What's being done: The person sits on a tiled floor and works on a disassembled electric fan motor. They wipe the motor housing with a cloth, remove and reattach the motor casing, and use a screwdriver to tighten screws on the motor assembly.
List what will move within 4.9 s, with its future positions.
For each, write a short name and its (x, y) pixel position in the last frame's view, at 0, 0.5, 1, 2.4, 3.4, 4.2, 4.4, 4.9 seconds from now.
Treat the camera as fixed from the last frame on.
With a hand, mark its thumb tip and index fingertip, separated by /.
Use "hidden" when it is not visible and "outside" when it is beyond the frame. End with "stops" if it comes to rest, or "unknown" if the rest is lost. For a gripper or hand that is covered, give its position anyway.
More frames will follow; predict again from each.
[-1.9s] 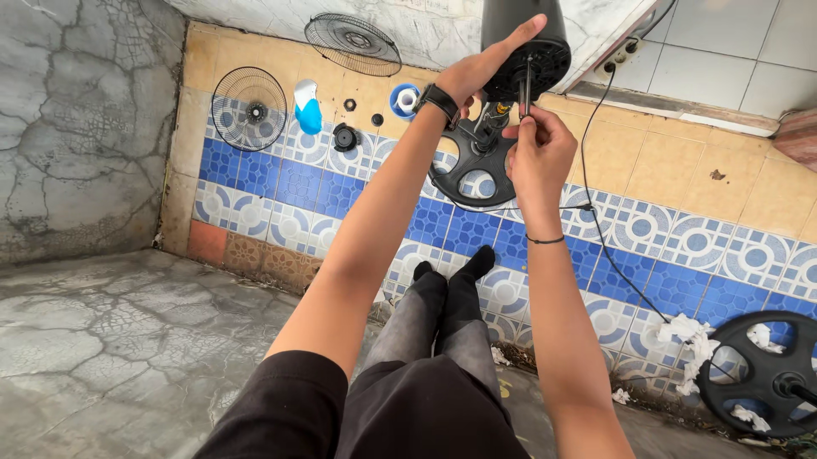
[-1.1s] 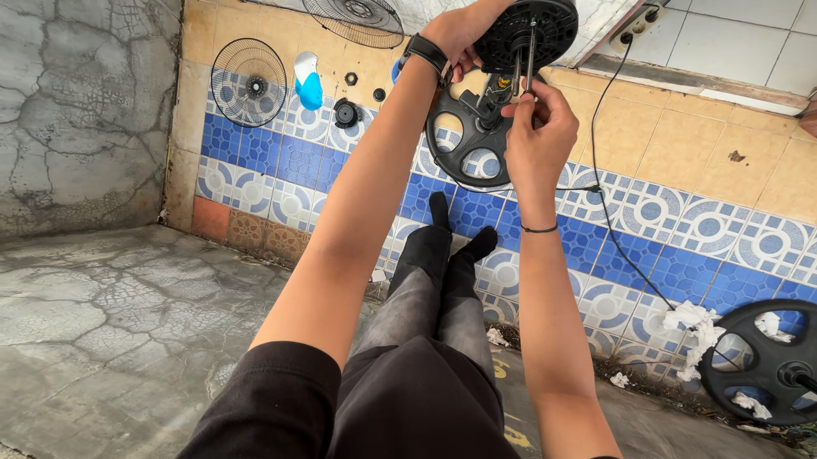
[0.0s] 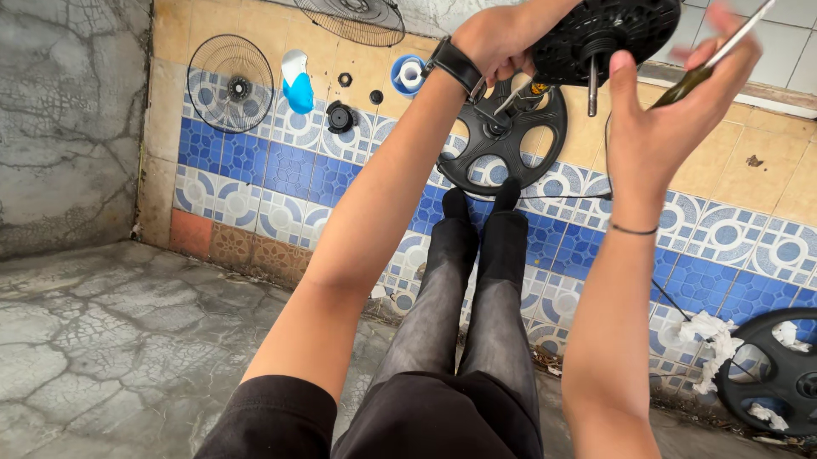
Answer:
screwdriver with dark handle: (706, 66) (686, 57) (682, 59) (686, 62) (691, 55) (669, 86) (598, 118) (592, 115)
black fan motor: (603, 26) (597, 38) (595, 44) (601, 33) (601, 28) (589, 20) stops
left hand: outside/(527, 68) (568, 7)/(524, 76) (558, 12)/(516, 83) (570, 42)/outside outside/(540, 65) outside/(529, 65) outside/(527, 64) outside/(529, 63)
right hand: (614, 63)/(689, 48) (609, 41)/(653, 21) (607, 45)/(656, 55) (613, 48)/(655, 62) (614, 23)/(663, 55) (640, 100)/(644, 90) (589, 141)/(629, 90) (585, 129)/(598, 111)

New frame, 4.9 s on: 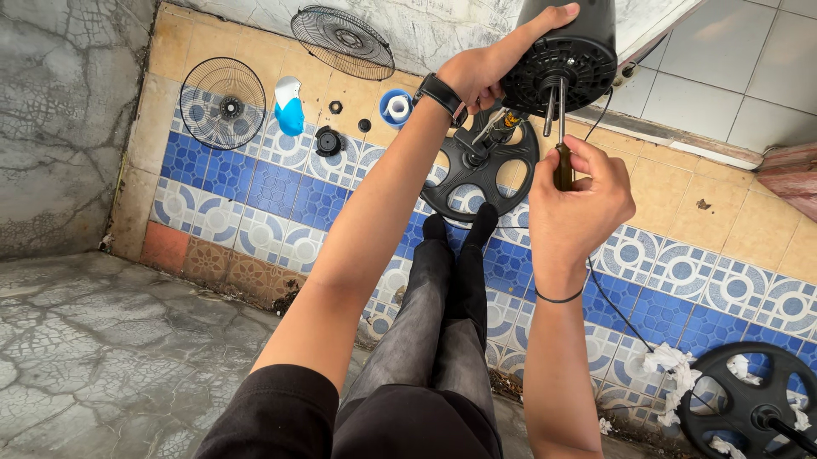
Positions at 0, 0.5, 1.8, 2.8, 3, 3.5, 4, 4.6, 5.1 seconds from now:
screwdriver with dark handle: (563, 140) (558, 135) (549, 111) (536, 108) (537, 114) (539, 117) (541, 111) stops
black fan motor: (562, 51) (558, 48) (547, 42) (542, 51) (540, 50) (539, 54) (541, 50) stops
left hand: (562, 21)/(506, 91) (559, 16)/(510, 84) (551, 18)/(496, 85) (546, 24)/(499, 92) (547, 23)/(496, 91) (545, 30)/(492, 93) (546, 23)/(489, 76) (543, 22)/(484, 69) (546, 25)/(492, 81)
right hand: (557, 154)/(569, 137) (553, 145)/(565, 131) (543, 122)/(542, 123) (531, 115)/(519, 131) (542, 111)/(532, 126) (535, 120)/(544, 130) (541, 116)/(544, 127) (536, 110)/(544, 115) (529, 113)/(541, 117)

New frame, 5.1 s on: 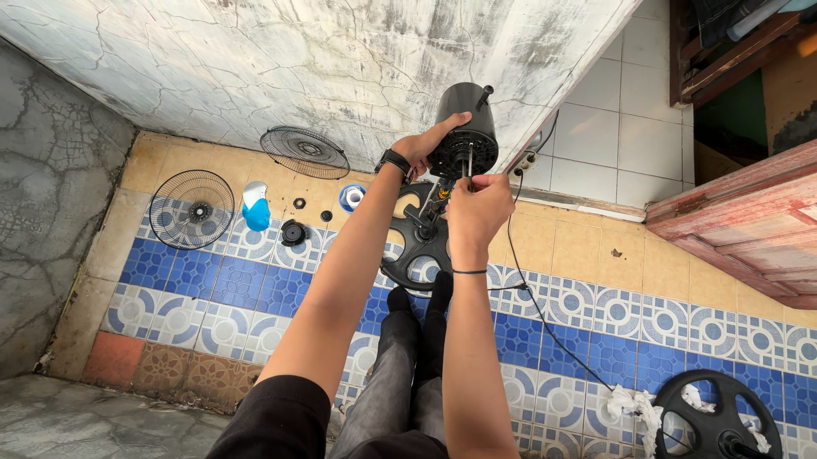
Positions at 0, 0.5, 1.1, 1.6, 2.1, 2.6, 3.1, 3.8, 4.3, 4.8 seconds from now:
left hand: (465, 117)/(432, 158) (470, 116)/(445, 152) (475, 116)/(451, 153) (474, 115)/(451, 152) (477, 110)/(453, 132) (485, 104)/(466, 113) (486, 104)/(467, 115) (486, 104)/(467, 114) (484, 100)/(458, 114) (485, 95)/(470, 110)
right hand: (463, 179)/(473, 181) (458, 182)/(475, 179) (473, 172)/(477, 174) (473, 168)/(466, 174) (471, 181)/(480, 180) (472, 174)/(473, 180) (474, 181)/(480, 183) (472, 176)/(478, 179) (473, 176)/(481, 173) (486, 162)/(481, 166)

